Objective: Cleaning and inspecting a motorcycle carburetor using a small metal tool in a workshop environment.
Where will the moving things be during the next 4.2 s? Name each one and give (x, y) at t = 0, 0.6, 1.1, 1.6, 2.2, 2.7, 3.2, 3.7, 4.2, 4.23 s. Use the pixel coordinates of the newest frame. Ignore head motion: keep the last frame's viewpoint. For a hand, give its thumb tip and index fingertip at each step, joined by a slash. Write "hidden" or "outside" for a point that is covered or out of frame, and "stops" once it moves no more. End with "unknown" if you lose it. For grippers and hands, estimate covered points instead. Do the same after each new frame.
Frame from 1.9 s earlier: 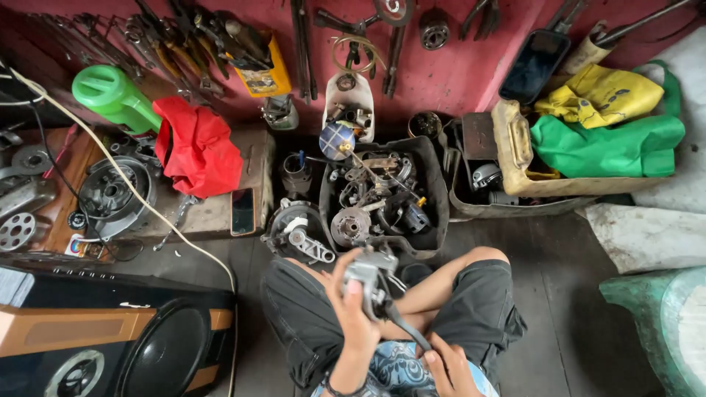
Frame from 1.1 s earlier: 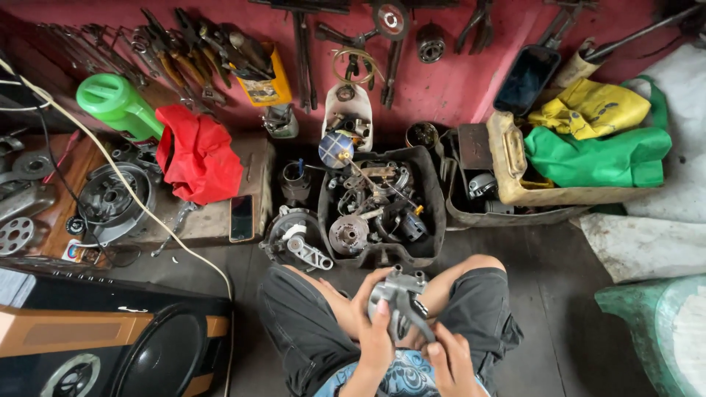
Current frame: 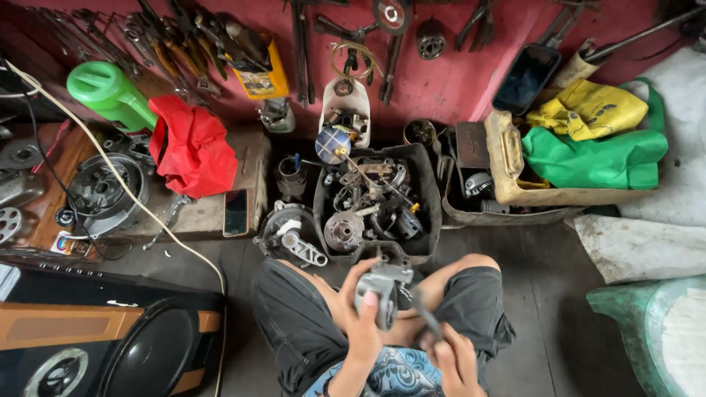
grey metal carburetor part: (382, 292) (389, 296) (385, 297) (378, 294) (397, 324) (398, 325) (395, 316) (393, 311) (396, 305) (396, 305)
small dark grey brush: (429, 320) (421, 320) (432, 333) (410, 328) (424, 351) (424, 351) (425, 337) (430, 335) (435, 328) (435, 328)
left hand: (372, 295)/(378, 263) (375, 295)/(384, 267) (371, 297)/(381, 268) (367, 296)/(375, 266) (399, 338)/(408, 299) (400, 336)/(407, 299) (399, 324)/(403, 289) (399, 319)/(402, 285) stops
right hand: (440, 343)/(425, 346) (428, 341)/(412, 344) (447, 351)/(423, 351) (431, 356)/(426, 340) (446, 363)/(429, 361) (438, 358)/(422, 372) (426, 344)/(425, 335) (439, 347)/(440, 338) (446, 338)/(451, 330) (446, 338)/(449, 331)

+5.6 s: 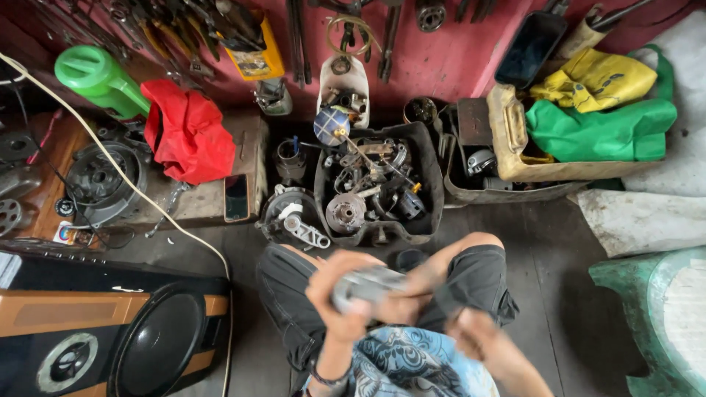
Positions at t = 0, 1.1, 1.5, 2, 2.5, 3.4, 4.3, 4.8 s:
grey metal carburetor part: (366, 288) (365, 279) (376, 278) (381, 260) (366, 263) (349, 265) (345, 272) (359, 267)
small dark grey brush: (447, 300) (412, 315) (421, 307) (435, 290) (412, 303) (416, 303) (427, 291) (412, 290)
left hand: (371, 302)/(375, 265) (364, 288)/(372, 253) (378, 282)/(383, 252) (376, 263)/(377, 234) (368, 277)/(351, 238) (348, 277)/(337, 245) (318, 283)/(331, 242) (333, 267)/(367, 234)
right hand: (467, 313)/(452, 324) (435, 323)/(414, 332) (437, 317)/(430, 314) (463, 310)/(464, 298) (434, 321)/(428, 335) (429, 322)/(429, 321) (442, 314)/(432, 318) (429, 305)/(424, 319)

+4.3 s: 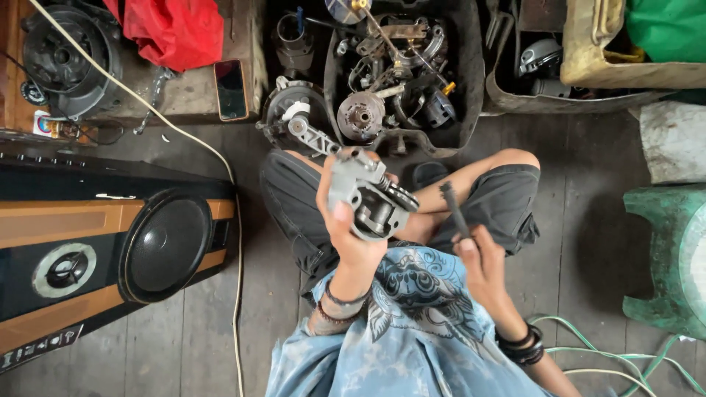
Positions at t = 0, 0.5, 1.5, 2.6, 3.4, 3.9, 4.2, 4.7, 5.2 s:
grey metal carburetor part: (368, 196) (388, 195) (395, 194) (423, 208) (462, 223) (449, 225) (431, 220) (415, 203) (413, 200)
small dark grey brush: (456, 213) (442, 215) (447, 230) (491, 216) (511, 240) (477, 265) (470, 251) (445, 226) (440, 215)
left hand: (335, 209)/(353, 157) (355, 192)/(403, 153) (368, 187)/(401, 135) (423, 225)/(419, 176) (454, 236)/(470, 194) (434, 225)/(454, 194) (407, 215)/(424, 184) (384, 184)/(411, 160) (393, 180)/(412, 162)
right hand: (468, 239)/(456, 240) (460, 235)/(450, 246) (465, 244)/(456, 231) (502, 206)/(516, 207) (512, 242)/(521, 229) (487, 259)/(484, 247) (480, 242)/(474, 231) (458, 229)/(448, 226) (451, 227)/(444, 220)

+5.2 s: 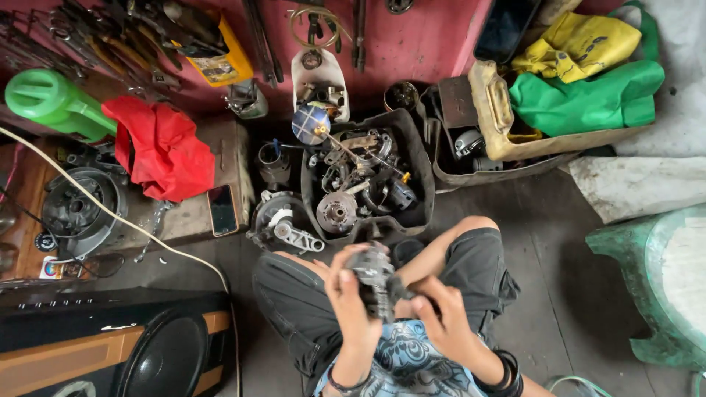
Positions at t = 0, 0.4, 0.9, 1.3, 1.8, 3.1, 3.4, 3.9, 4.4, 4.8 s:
grey metal carburetor part: (373, 282) (381, 277) (381, 273) (374, 263) (362, 264) (358, 285) (353, 286) (368, 291) (349, 283) (347, 283)
small dark grey brush: (404, 291) (409, 280) (411, 271) (421, 276) (430, 283) (432, 288) (405, 325) (416, 292) (399, 311) (394, 306)
left hand: (352, 269)/(367, 250) (360, 270)/(377, 253) (346, 265)/(370, 242) (358, 260)/(362, 229) (345, 257)/(346, 226) (351, 286)/(347, 251) (327, 284)/(344, 252) (346, 281)/(367, 258) (322, 272)/(343, 245) (326, 273)/(335, 242)
right hand: (415, 300)/(409, 295) (417, 294)/(414, 297) (421, 287)/(417, 294) (431, 289)/(428, 292) (439, 291)/(427, 300) (436, 297)/(427, 296) (406, 333)/(411, 325) (421, 296)/(418, 300) (400, 315)/(405, 320) (398, 310)/(405, 312)

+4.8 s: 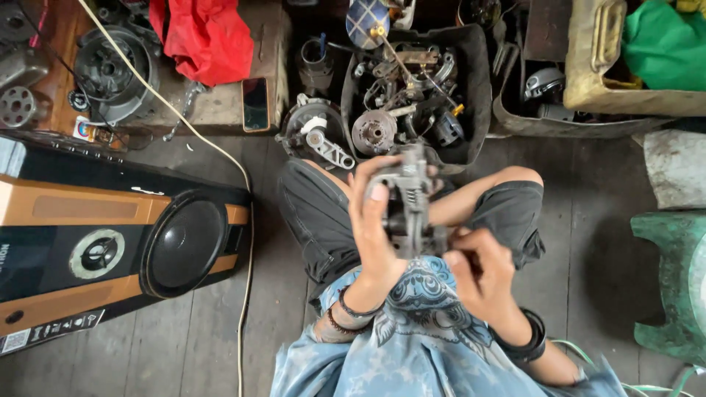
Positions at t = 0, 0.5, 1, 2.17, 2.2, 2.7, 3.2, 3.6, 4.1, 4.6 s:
grey metal carburetor part: (405, 204) (402, 205) (421, 214) (427, 215) (420, 213) (416, 202) (406, 216) (417, 221) (433, 225) (420, 218)
small dark grey brush: (439, 241) (436, 238) (460, 216) (461, 233) (452, 236) (459, 214) (444, 232) (455, 223) (459, 226) (446, 243)
left hand: (385, 188)/(400, 157) (382, 188)/(402, 160) (404, 192)/(421, 170) (393, 192)/(429, 173) (387, 189)/(424, 173) (429, 216)/(417, 168) (425, 202)/(414, 172) (395, 204)/(406, 182) (399, 196)/(441, 189) (391, 195)/(425, 180)
right hand: (444, 246)/(448, 250) (444, 243)/(447, 246) (471, 225)/(463, 228) (460, 242)/(465, 238) (458, 243)/(462, 240) (465, 233)/(466, 223) (454, 249)/(451, 243) (465, 239)/(463, 233) (463, 245)/(468, 231) (452, 264)/(455, 249)

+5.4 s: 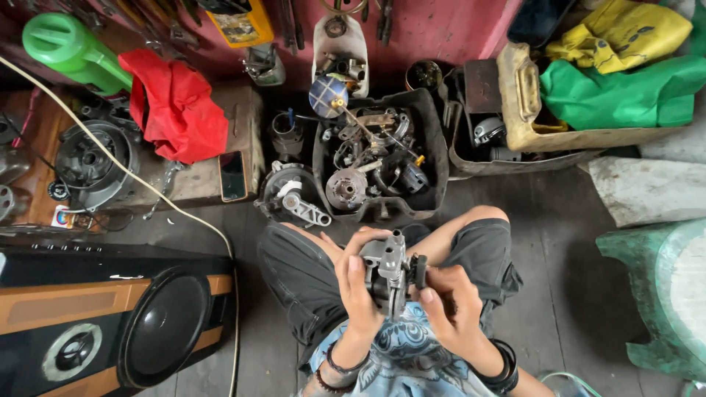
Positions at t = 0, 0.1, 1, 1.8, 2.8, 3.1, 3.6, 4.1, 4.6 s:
grey metal carburetor part: (385, 271) (381, 271) (377, 267) (363, 233) (383, 269) (373, 279) (374, 275) (373, 270) (361, 284)
small dark grey brush: (418, 273) (413, 278) (409, 289) (445, 270) (422, 277) (415, 273) (415, 278) (422, 264) (410, 292)
left hand: (358, 257)/(389, 237) (356, 258)/(387, 237) (350, 256)/(380, 235) (314, 228)/(341, 197) (412, 293)/(393, 246) (398, 302)/(385, 257) (394, 297)/(384, 258) (389, 284)/(384, 247) (366, 310)/(377, 264)
right hand: (426, 291)/(424, 278) (421, 296)/(420, 281) (418, 307)/(420, 298) (406, 310)/(426, 241) (425, 266)/(429, 268) (419, 270)/(425, 272) (414, 277)/(424, 277) (428, 263)/(434, 265) (409, 291)/(415, 284)

